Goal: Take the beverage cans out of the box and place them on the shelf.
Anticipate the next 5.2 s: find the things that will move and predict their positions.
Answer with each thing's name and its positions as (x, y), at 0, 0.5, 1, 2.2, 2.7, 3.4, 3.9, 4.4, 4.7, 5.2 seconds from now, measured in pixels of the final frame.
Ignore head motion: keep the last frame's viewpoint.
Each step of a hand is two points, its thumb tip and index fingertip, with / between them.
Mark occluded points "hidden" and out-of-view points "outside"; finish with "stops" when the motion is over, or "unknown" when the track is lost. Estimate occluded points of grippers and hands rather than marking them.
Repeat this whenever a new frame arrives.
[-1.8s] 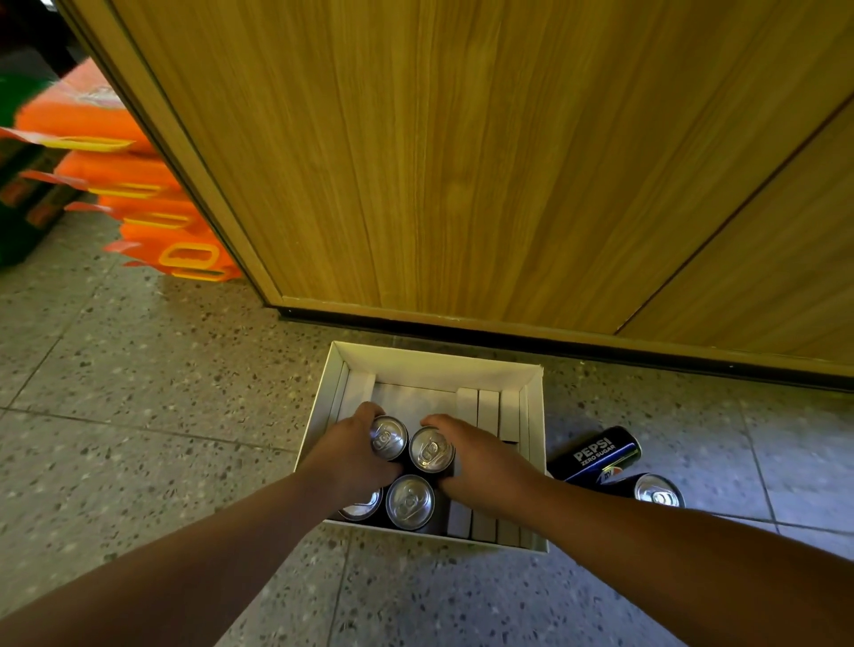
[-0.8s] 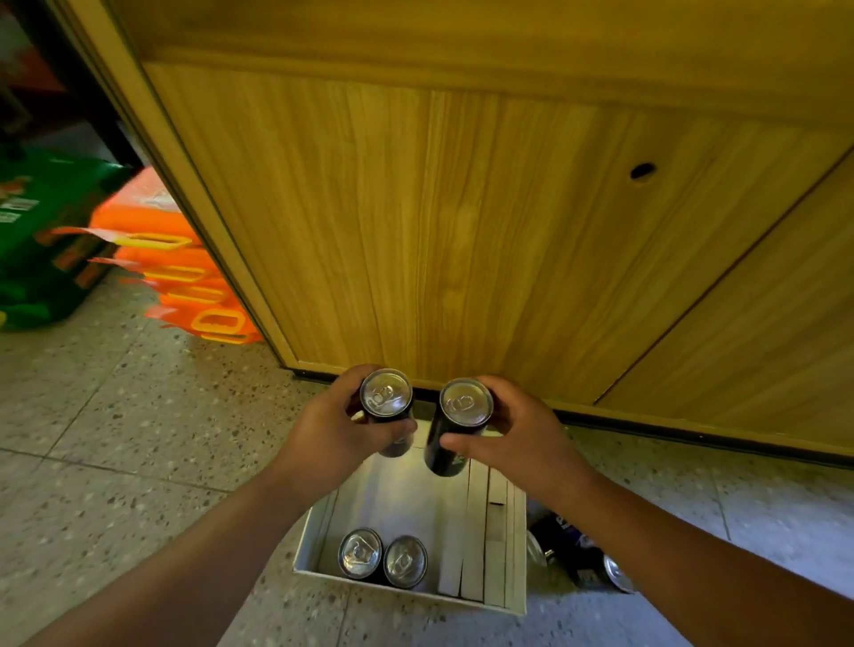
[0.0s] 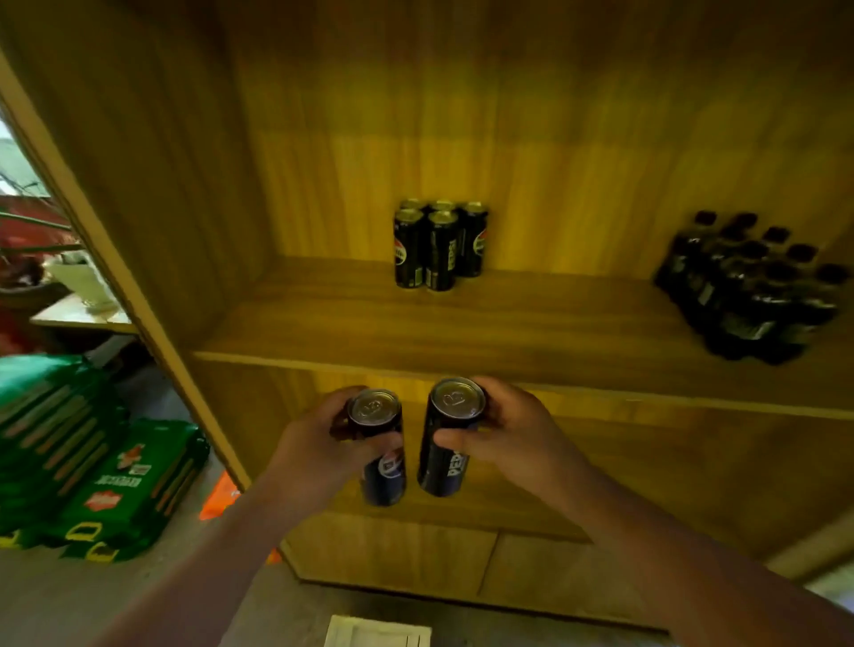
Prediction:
black Pepsi can: (379, 448) (411, 332) (396, 289) (405, 272) (406, 271) (408, 264) stops
black Pepsi can: (450, 438) (498, 346) (485, 293) (474, 260) stops
left hand: (397, 439)/(377, 397) (451, 298)/(402, 262) (412, 263)/(395, 234) (420, 247)/(399, 227) (419, 247)/(400, 228) (392, 280)/(383, 248) (419, 348)/(399, 307) (394, 427)/(379, 370) (343, 464)/(333, 403) (328, 540)/(320, 486)
right hand: (437, 444)/(445, 393) (489, 333)/(502, 283) (467, 272)/(487, 247) (459, 240)/(481, 225) (458, 243)/(473, 239) (440, 283)/(461, 254) (464, 345)/(471, 298) (425, 430)/(433, 371) (372, 467)/(384, 407) (343, 541)/(355, 484)

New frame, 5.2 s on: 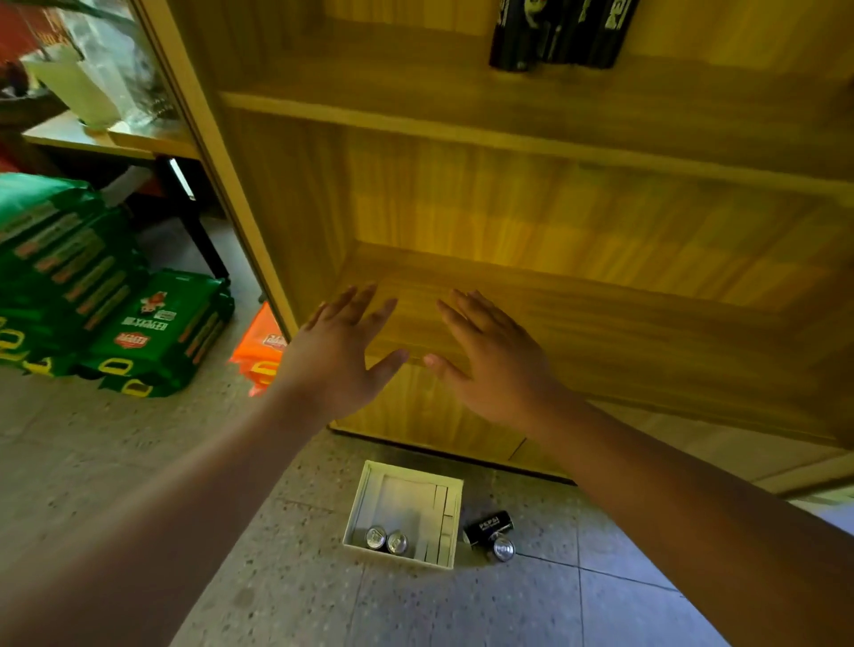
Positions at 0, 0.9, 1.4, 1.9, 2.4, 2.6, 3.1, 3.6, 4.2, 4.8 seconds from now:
black Pepsi can: (376, 539) (376, 539) (376, 539) (376, 539) (376, 539) (381, 529) (380, 522) (387, 514) (390, 473) (440, 341)
black Pepsi can: (398, 544) (398, 544) (398, 544) (398, 544) (398, 544) (396, 543) (393, 537) (407, 517) (420, 480) (522, 353)
left hand: (406, 351)/(394, 292) (387, 459)/(382, 425) (383, 511)/(381, 481) (381, 544)/(383, 509) (384, 539)/(383, 505) (385, 534)/(383, 501) (379, 531)/(379, 499) (389, 521)/(387, 495) (393, 475)/(389, 448) (445, 357)/(427, 307)
right hand: (428, 351)/(439, 294) (395, 473)/(397, 434) (400, 526)/(394, 488) (405, 551)/(393, 516) (403, 553)/(389, 517) (400, 554)/(390, 524) (392, 552)/(389, 523) (402, 526)/(405, 499) (415, 490)/(417, 462) (499, 371)/(505, 319)

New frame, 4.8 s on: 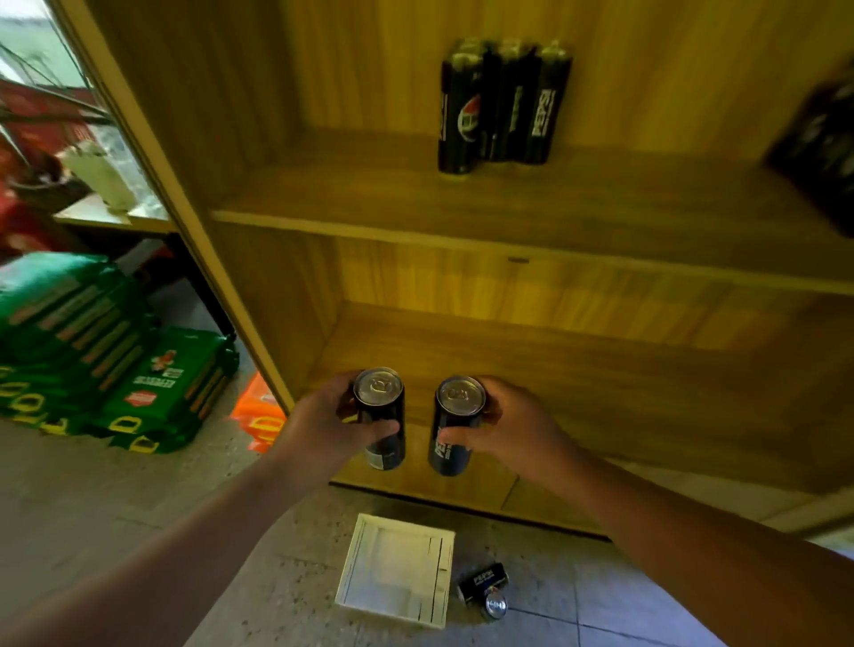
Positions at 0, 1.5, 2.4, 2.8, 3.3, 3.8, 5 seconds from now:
black Pepsi can: (382, 419) (488, 121) (503, 122) (501, 125) (501, 125) (498, 131) (501, 114)
black Pepsi can: (455, 426) (570, 100) (575, 94) (566, 113) (567, 86) stops
left hand: (394, 428)/(380, 383) (515, 123)/(484, 91) (526, 117)/(501, 83) (494, 128)/(464, 92) (454, 137)/(434, 90) (447, 139)/(431, 78) (450, 140)/(431, 90)
right hand: (439, 441)/(449, 391) (537, 125)/(568, 101) (543, 115)/(565, 90) (549, 143)/(586, 132) (487, 164)/(509, 161) (483, 159)/(506, 152) (495, 152)/(508, 148)

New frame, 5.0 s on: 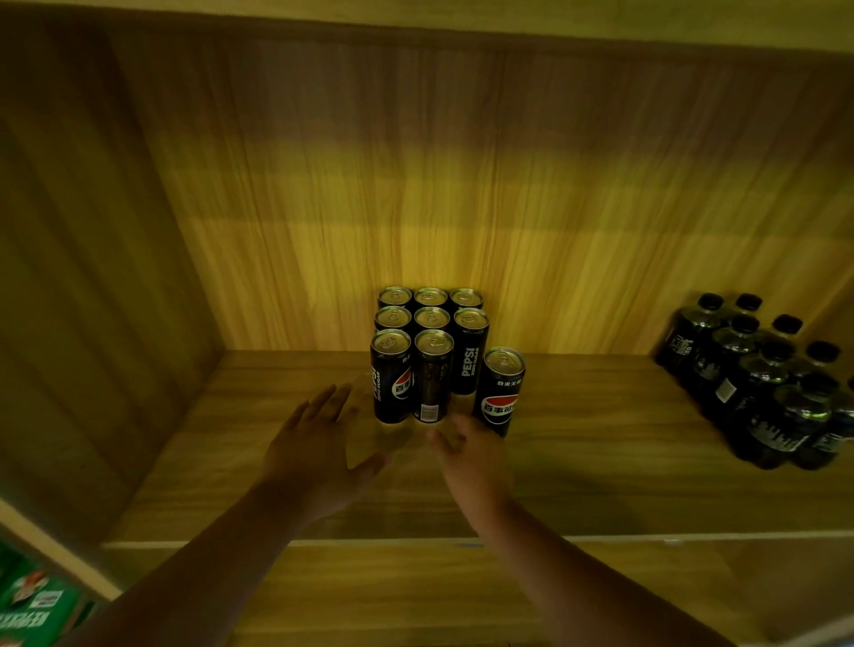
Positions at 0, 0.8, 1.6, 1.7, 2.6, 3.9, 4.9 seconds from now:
black Pepsi can: (499, 392) (479, 382) (470, 377) (470, 377) (470, 377) hidden hidden
left hand: (389, 447)/(362, 378) (386, 449)/(361, 379) (384, 448)/(364, 379) (384, 455)/(366, 386) outside/(437, 585) outside outside
right hand: (432, 427)/(443, 412) (468, 409)/(486, 385) (470, 423)/(492, 379) (464, 442)/(485, 386) outside/(592, 588) outside outside

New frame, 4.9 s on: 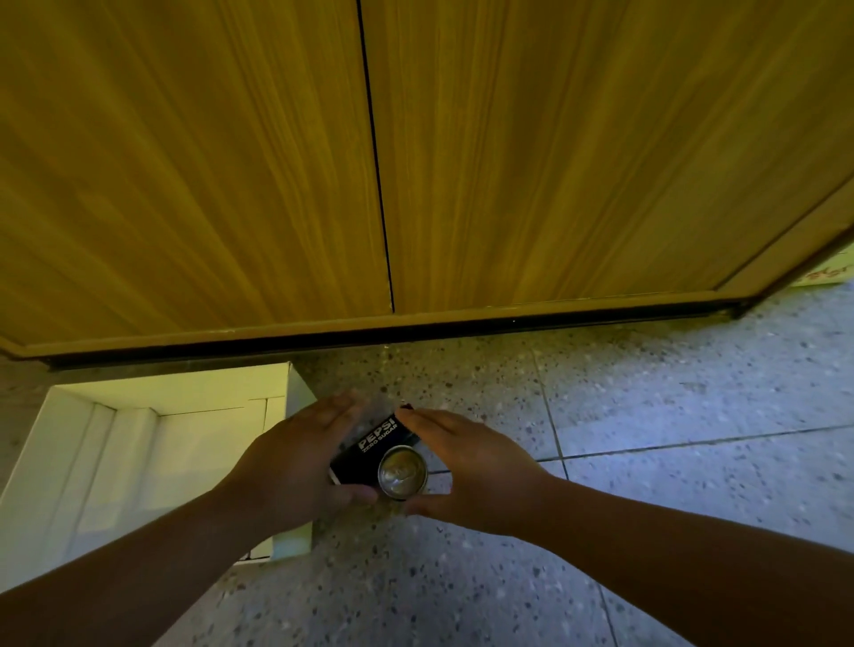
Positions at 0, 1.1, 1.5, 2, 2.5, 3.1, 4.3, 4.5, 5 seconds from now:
black Pepsi can: (372, 447) (372, 447) (407, 430) (402, 427) (402, 419) (399, 356) hidden hidden hidden
black Pepsi can: (402, 474) (449, 446) (511, 437) (524, 439) (492, 425) (483, 360) hidden hidden hidden
left hand: (380, 496)/(367, 385) (393, 479)/(385, 390) (438, 454)/(410, 386) (420, 451)/(398, 400) (428, 435)/(408, 384) (423, 374)/(397, 308) unknown
right hand: (403, 503)/(400, 401) (430, 481)/(436, 421) (489, 470)/(498, 408) (505, 474)/(511, 413) (468, 460)/(478, 396) (464, 380)/(471, 325) unknown

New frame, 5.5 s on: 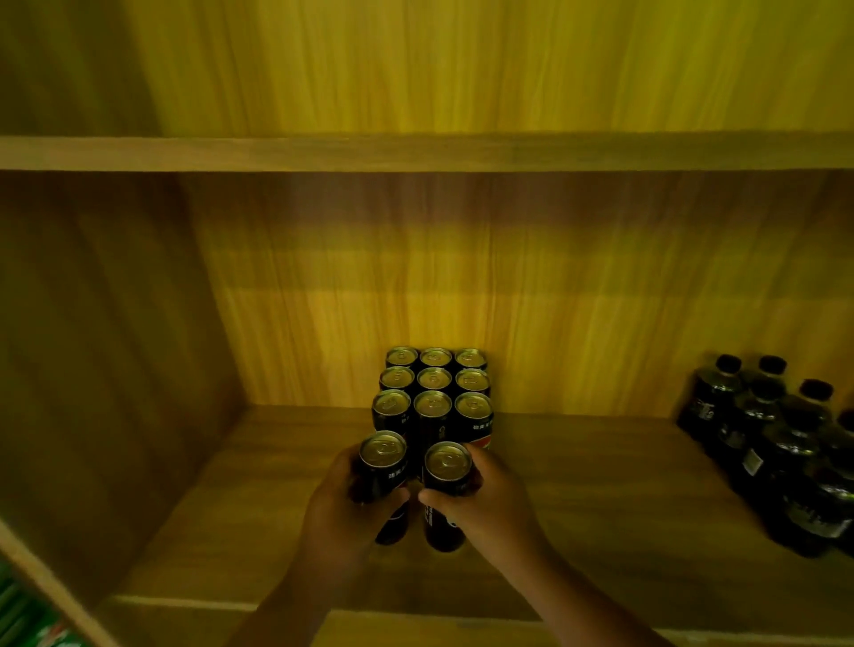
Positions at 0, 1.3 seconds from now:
black Pepsi can: (386, 486) (386, 464)
black Pepsi can: (447, 495) (432, 468)
left hand: (408, 495)/(385, 444) (404, 476)/(383, 434)
right hand: (421, 501)/(436, 459) (409, 476)/(431, 446)

